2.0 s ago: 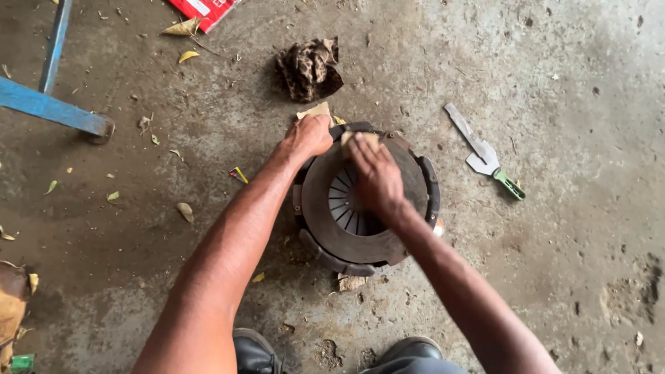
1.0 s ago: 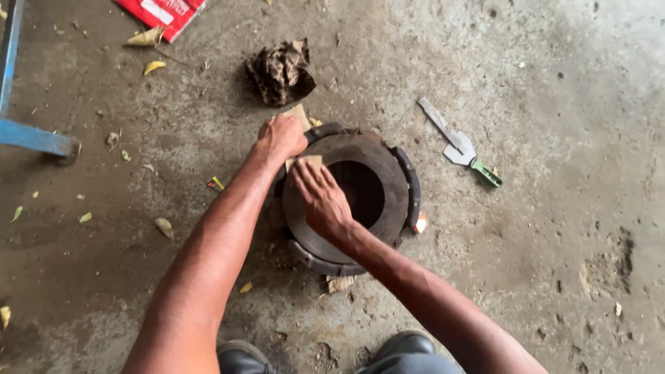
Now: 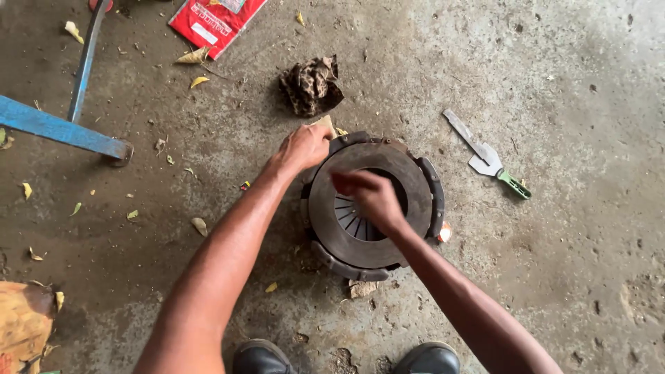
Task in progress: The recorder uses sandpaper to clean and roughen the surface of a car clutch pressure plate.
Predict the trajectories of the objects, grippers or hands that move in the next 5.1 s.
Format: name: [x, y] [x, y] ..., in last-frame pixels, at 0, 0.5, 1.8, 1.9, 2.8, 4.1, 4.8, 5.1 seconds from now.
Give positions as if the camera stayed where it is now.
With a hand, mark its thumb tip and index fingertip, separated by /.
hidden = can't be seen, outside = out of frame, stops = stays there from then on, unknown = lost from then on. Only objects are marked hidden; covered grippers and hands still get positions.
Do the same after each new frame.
folded sandpaper piece, tan with a red face: [344, 183] [372, 174] [355, 162] [352, 158] [353, 148] [338, 161] [377, 153] [368, 148]
left hand: [321, 140]/[329, 137] [361, 160]/[360, 164] [320, 165]/[319, 139] [320, 163]/[321, 145] [313, 161]/[324, 142] [322, 155]/[330, 143] [318, 154]/[332, 146] [324, 150]/[329, 147]
right hand: [357, 192]/[342, 175] [393, 178]/[386, 174] [377, 184]/[351, 159] [364, 167]/[347, 156] [357, 162]/[347, 149] [334, 182]/[335, 181] [378, 166]/[371, 153] [369, 162]/[359, 150]

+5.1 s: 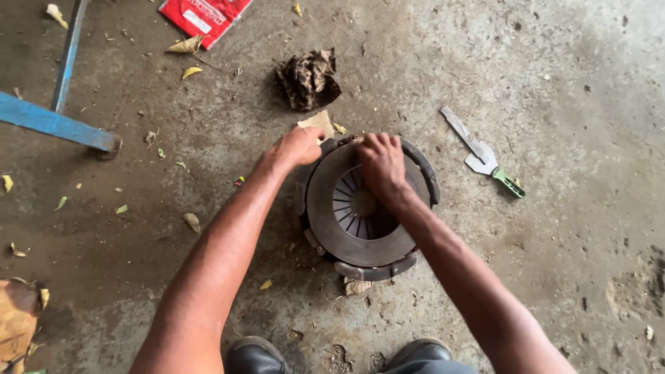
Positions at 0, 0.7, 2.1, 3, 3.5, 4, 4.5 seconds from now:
round metal clutch pressure plate: [367, 206] [369, 204] [359, 194] [358, 190] [356, 192] [368, 191] [369, 201]
folded sandpaper piece, tan with a red face: [363, 142] [347, 146] [359, 143] [361, 142] [358, 142] [357, 148] [358, 149]
left hand: [318, 144]/[323, 141] [316, 143]/[323, 140] [329, 146]/[336, 132] [329, 145]/[333, 137] [326, 147]/[332, 138] [337, 153]/[340, 136] [335, 151]/[339, 147]
right hand: [363, 156]/[354, 144] [356, 157]/[351, 156] [357, 164]/[358, 148] [358, 166]/[360, 140] stops

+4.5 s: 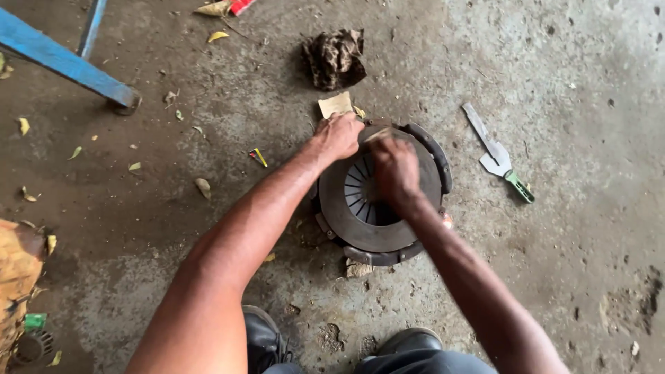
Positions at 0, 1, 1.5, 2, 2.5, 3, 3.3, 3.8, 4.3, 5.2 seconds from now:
folded sandpaper piece, tan with a red face: [378, 138] [344, 156] [368, 139] [381, 135] [369, 146] [340, 160] [379, 131] [352, 148] [329, 172] [353, 152]
left hand: [352, 136]/[357, 133] [334, 130]/[347, 119] [332, 128]/[340, 120] [330, 130]/[341, 122] [328, 131]/[337, 124] [323, 135]/[333, 129] [328, 136]/[334, 129] [325, 134]/[332, 131] [321, 140]/[323, 140] [333, 140]/[343, 134]
right hand: [378, 160]/[372, 146] [348, 178]/[335, 159] [378, 158]/[379, 133] [375, 161]/[380, 135] [366, 169]/[360, 147] [358, 176]/[356, 154] [374, 154]/[374, 126] [360, 166]/[358, 145] [339, 182]/[325, 176] [367, 172]/[346, 159]

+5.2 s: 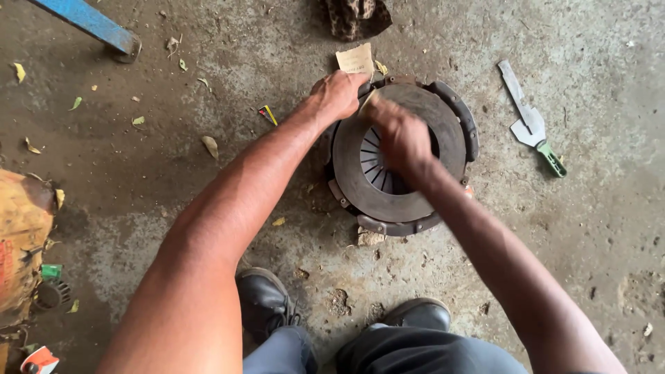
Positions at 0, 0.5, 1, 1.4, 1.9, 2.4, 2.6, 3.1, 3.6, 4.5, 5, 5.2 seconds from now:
folded sandpaper piece, tan with a red face: [372, 104] [362, 103] [353, 133] [352, 135] [345, 166] [348, 145] [364, 111] [348, 143] [347, 145] [354, 138] [357, 118] [357, 147]
left hand: [349, 91]/[361, 84] [355, 87]/[367, 79] [348, 92]/[367, 81] [358, 92]/[367, 84] [351, 91]/[369, 81] [351, 92]/[364, 85] [351, 91]/[355, 87] [341, 92]/[339, 90] [339, 96]/[336, 94] [335, 98]/[333, 95] [333, 102]/[332, 96] [332, 109]/[330, 105]
right hand: [386, 127]/[363, 112] [371, 124]/[350, 113] [366, 163]/[351, 132] [357, 178]/[347, 144] [353, 202]/[343, 168] [344, 186]/[342, 155] [359, 152]/[357, 112] [355, 178]/[352, 141] [356, 185]/[344, 143] [360, 183]/[339, 142] [363, 162]/[347, 122] [367, 185]/[350, 144]

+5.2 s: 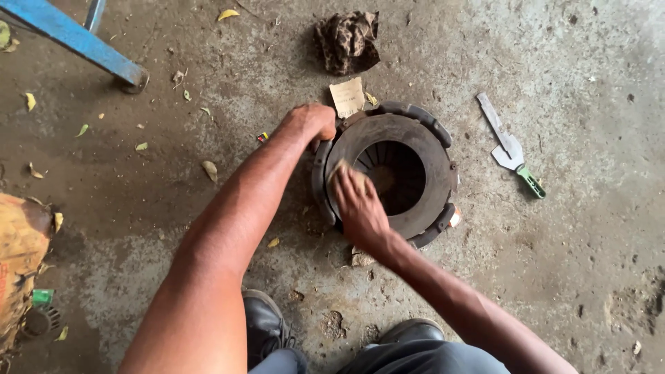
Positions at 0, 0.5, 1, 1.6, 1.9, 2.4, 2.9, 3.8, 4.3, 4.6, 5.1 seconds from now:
folded sandpaper piece, tan with a red face: [346, 173] [352, 178] [353, 160] [355, 178] [351, 174] [349, 187] [358, 164] [345, 151] [339, 179] [342, 156] [339, 173]
left hand: [322, 139]/[321, 134] [319, 144]/[321, 148] [316, 146]/[316, 144] [318, 142]/[318, 146] [321, 147]/[316, 157] [328, 131]/[324, 127] [329, 131]/[325, 132] [333, 135]/[331, 131] [326, 138]/[326, 135] [331, 140]/[327, 140] [322, 146]/[324, 142]
right hand: [356, 210]/[339, 171] [357, 218]/[344, 178] [350, 198]/[343, 156] [349, 211]/[345, 172] [347, 210]/[346, 170] [347, 222]/[343, 183] [353, 205]/[347, 163] [346, 190]/[330, 154] [350, 213]/[328, 175] [351, 192]/[332, 154] [348, 207]/[330, 172]

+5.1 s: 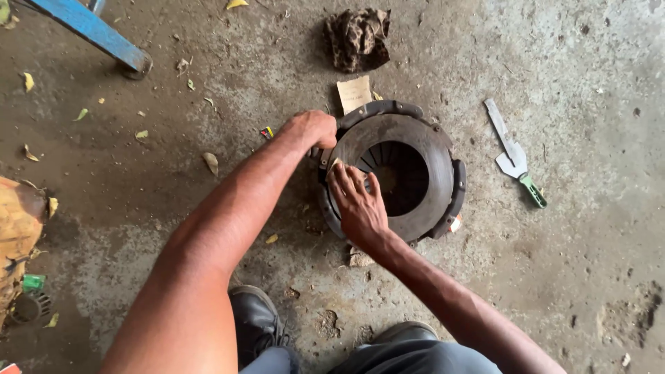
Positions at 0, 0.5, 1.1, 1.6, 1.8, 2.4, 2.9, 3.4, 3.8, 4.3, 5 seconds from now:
folded sandpaper piece, tan with a red face: [342, 170] [343, 171] [354, 182] [354, 178] [358, 172] [361, 160] [361, 156] [358, 177] [358, 175] [367, 176] [369, 172]
left hand: [325, 143]/[328, 139] [325, 141]/[325, 139] [344, 122]/[346, 112] [345, 118]/[344, 110] [345, 116]/[344, 109] [343, 121]/[339, 117] [343, 117]/[342, 114] [340, 118]/[335, 118] stops
right hand: [349, 205]/[333, 169] [360, 187]/[337, 161] [362, 196]/[353, 160] [358, 200]/[352, 162] [357, 194]/[354, 152] [365, 186]/[360, 145] [368, 180]/[362, 139] [366, 201]/[361, 157] [364, 199]/[361, 157] [378, 184]/[369, 165] [369, 180]/[379, 164]

